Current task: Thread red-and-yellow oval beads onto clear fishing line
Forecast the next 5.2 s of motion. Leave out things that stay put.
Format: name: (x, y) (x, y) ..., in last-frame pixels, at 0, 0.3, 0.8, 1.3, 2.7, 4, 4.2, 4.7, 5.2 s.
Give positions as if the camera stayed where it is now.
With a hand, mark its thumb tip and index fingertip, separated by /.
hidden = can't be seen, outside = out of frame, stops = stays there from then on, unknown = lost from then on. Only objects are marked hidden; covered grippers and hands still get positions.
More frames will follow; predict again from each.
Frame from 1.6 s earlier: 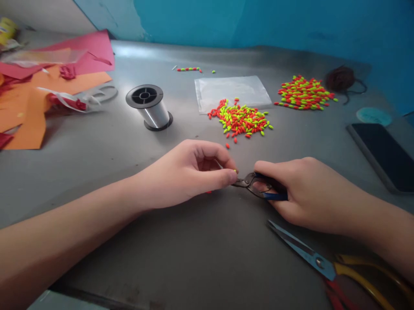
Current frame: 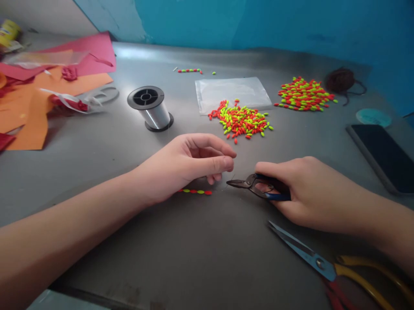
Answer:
small pliers with blue handles: (259, 185) (259, 185) (258, 186) (258, 187) (258, 185) (258, 185) (259, 186) (271, 175) (298, 149)
fishing line strung with red and yellow beads: (197, 192) (196, 191) (198, 192) (201, 192) (207, 193) hidden hidden hidden hidden
left hand: (239, 162)/(235, 160) (236, 162)/(238, 160) (239, 162)/(237, 160) (241, 169)/(241, 168) (240, 175)/(236, 176) (238, 185)/(231, 183) (237, 183)/(231, 181) (218, 166)/(226, 169) (212, 162)/(217, 162)
right hand: (270, 194)/(275, 195) (268, 193)/(274, 194) (268, 193)/(273, 193) (268, 193)/(274, 193) (268, 192)/(273, 192) (266, 191)/(273, 192) (266, 194)/(274, 197) (279, 182)/(270, 175) (306, 145)/(303, 114)

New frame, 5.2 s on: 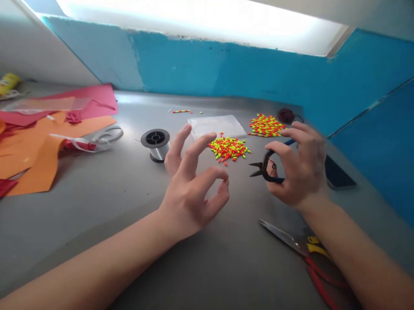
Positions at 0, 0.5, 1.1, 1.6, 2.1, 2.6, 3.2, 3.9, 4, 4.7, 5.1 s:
small pliers with blue handles: (267, 168) (267, 185) (261, 190) (260, 192) (261, 193) (262, 194) (264, 193) (262, 194) (262, 194) (261, 196) (257, 199)
fishing line strung with red and yellow beads: hidden (207, 189) (208, 190) (220, 192) (232, 194) (244, 196) (245, 197) (245, 197) (244, 196) (239, 200) (236, 201)
left hand: (219, 182)/(224, 181) (227, 187)/(237, 191) (231, 189)/(242, 193) (231, 190)/(242, 193) (232, 191)/(243, 194) (235, 193)/(246, 193) (233, 191)/(245, 195) (233, 192)/(243, 195) (233, 192)/(243, 196) (239, 197)/(246, 195) (245, 207)/(246, 187)
right hand: (272, 165)/(264, 149) (268, 174)/(260, 163) (265, 177)/(258, 169) (265, 177)/(259, 176) (265, 179)/(261, 180) (268, 180)/(263, 182) (270, 179)/(262, 179) (267, 180)/(261, 181) (268, 180)/(261, 181) (270, 183)/(261, 185) (268, 187)/(257, 186)

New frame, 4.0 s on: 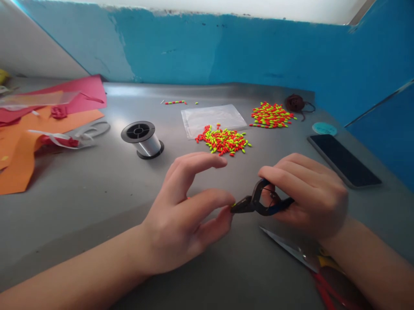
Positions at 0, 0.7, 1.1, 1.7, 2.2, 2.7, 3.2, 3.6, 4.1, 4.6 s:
small pliers with blue handles: (259, 200) (259, 201) (254, 204) (240, 209) (239, 205) (255, 196) (258, 197) (263, 193) (263, 191) (258, 193)
left hand: (219, 199)/(230, 204) (227, 204)/(235, 203) (235, 216)/(236, 192) (243, 221)/(240, 190) (239, 210)/(239, 188) (240, 214)/(236, 193) (231, 208)/(236, 212) (231, 205)/(234, 214) (230, 204)/(231, 211) (231, 206)/(230, 215)
right hand: (267, 181)/(257, 182) (270, 185)/(258, 187) (267, 190)/(253, 188) (255, 194)/(241, 183) (243, 187)/(249, 184) (260, 185)/(261, 190) (259, 186)/(262, 192) (258, 183)/(262, 190) (263, 183)/(262, 186) (260, 182)/(256, 182)

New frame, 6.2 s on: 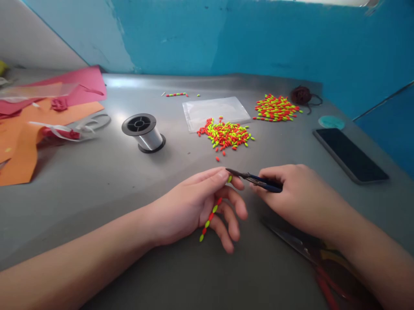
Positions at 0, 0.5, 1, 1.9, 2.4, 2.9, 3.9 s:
small pliers with blue handles: (256, 180) (252, 175) (253, 169) (262, 173) (262, 178) (260, 179) (260, 182)
fishing line strung with red and yellow beads: (215, 209) (214, 212) (214, 205) (221, 201) (224, 174) (227, 175) (231, 179)
left hand: (225, 170)/(242, 190) (229, 171)/(223, 190) (228, 173)/(220, 187) (230, 175)/(235, 196) (227, 167)/(227, 192) (229, 166)/(227, 194) (232, 172)/(226, 199)
right hand: (254, 186)/(267, 200) (254, 186)/(258, 197) (251, 179)/(257, 193) (258, 176)/(267, 187) (257, 177)/(258, 182) (257, 179)/(257, 183) (254, 183)/(269, 195)

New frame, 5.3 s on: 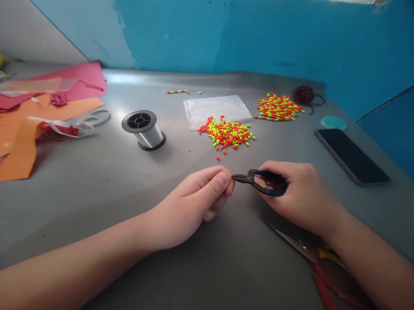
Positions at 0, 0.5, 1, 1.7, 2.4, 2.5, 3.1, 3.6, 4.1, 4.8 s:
small pliers with blue handles: (259, 181) (260, 182) (273, 173) (259, 174) (251, 184) (247, 181) stops
fishing line strung with red and yellow beads: (231, 179) (232, 180) (231, 181) hidden hidden hidden hidden hidden (206, 188) (210, 192)
left hand: (232, 169)/(225, 198) (234, 171)/(225, 200) (235, 171)/(226, 199) (229, 181)/(222, 197) (233, 202)/(233, 209) (234, 203)/(234, 209) (236, 207)/(235, 215) (236, 230)/(223, 245) (221, 185)/(220, 197) (224, 190)/(223, 201)
right hand: (256, 180)/(264, 189) (256, 182)/(269, 193) (259, 178)/(272, 190) (253, 181)/(257, 166) (248, 194)/(243, 182) (248, 193)/(244, 190) (253, 189)/(246, 198) (264, 170)/(261, 178) (247, 199)/(243, 208) (243, 207)/(237, 217)

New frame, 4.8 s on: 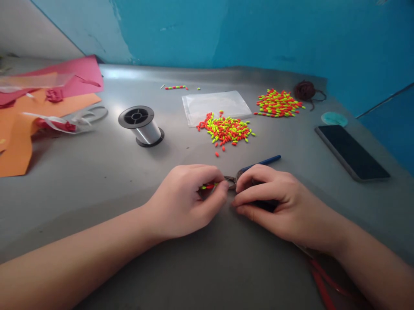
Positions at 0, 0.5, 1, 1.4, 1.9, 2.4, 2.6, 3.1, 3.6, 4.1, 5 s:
left hand: (221, 185)/(220, 196) (224, 187)/(221, 197) (224, 188)/(221, 198) (224, 188)/(221, 198) (224, 188)/(221, 198) (225, 186)/(222, 196) (226, 186)/(222, 196) (226, 186)/(222, 197) (225, 188)/(222, 199) (226, 189)/(222, 199) (226, 193)/(222, 201)
right hand: (240, 202)/(235, 212) (244, 209)/(236, 217) (244, 212)/(233, 215) (244, 203)/(239, 213) (245, 203)/(241, 214) (249, 211)/(237, 221) (253, 218)/(241, 227) (256, 218)/(251, 230) (254, 214)/(256, 227) (253, 212)/(253, 227) (253, 208)/(247, 220)

